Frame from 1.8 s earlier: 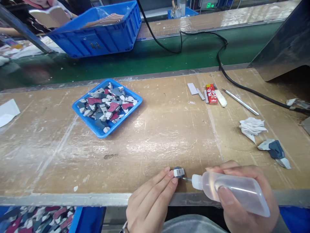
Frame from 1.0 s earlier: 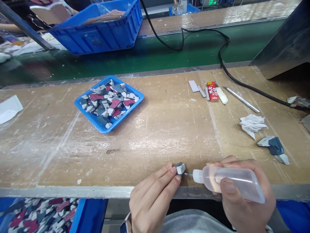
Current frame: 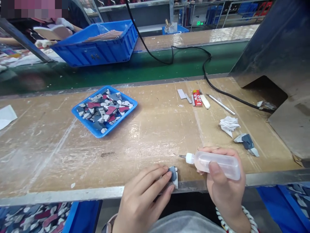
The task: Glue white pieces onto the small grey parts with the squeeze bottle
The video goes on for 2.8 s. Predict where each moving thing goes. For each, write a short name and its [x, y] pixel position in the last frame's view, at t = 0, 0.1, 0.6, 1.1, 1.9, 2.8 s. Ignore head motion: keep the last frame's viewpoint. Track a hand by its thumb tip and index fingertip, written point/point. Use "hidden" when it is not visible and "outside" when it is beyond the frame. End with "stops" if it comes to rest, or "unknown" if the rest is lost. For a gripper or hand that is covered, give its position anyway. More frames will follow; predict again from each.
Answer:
translucent squeeze bottle: [215, 164] [219, 171] [222, 179] [217, 179] [233, 221] [206, 155]
small grey and white part: [173, 175] [174, 175] [174, 171] [173, 168] [172, 169] [203, 228]
left hand: [168, 184]/[173, 178] [171, 183]/[175, 177] [171, 177]/[172, 178] [169, 171]/[171, 177] [167, 172]/[170, 178] outside/[194, 215]
right hand: [206, 161]/[213, 157] [208, 168]/[216, 164] [203, 178]/[215, 173] [195, 180]/[209, 171] [204, 195]/[230, 192] outside/[196, 208]

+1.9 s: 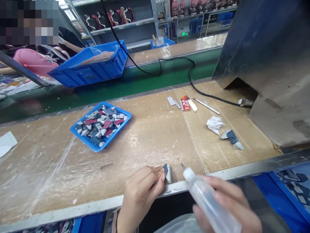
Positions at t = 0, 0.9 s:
translucent squeeze bottle: [211, 206] [191, 154]
small grey and white part: [167, 172] [190, 217]
left hand: [162, 175]/[165, 181] outside/[183, 208]
right hand: [195, 191]/[212, 183] [215, 226]/[188, 204]

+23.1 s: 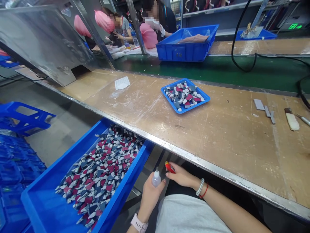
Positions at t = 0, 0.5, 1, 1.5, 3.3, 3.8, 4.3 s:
translucent squeeze bottle: [156, 179] [191, 132] [277, 115] outside outside outside [302, 175]
small grey and white part: hidden outside outside outside hidden [246, 147] [245, 142]
red lighter: [170, 168] [246, 143] [270, 115] stops
left hand: [163, 175]/[161, 180] [206, 137]/[194, 129] [294, 129]/[278, 121] outside unknown
right hand: [164, 174]/[165, 172] [239, 146]/[235, 139] [254, 154]/[264, 135] outside outside outside [282, 175]/[287, 161]

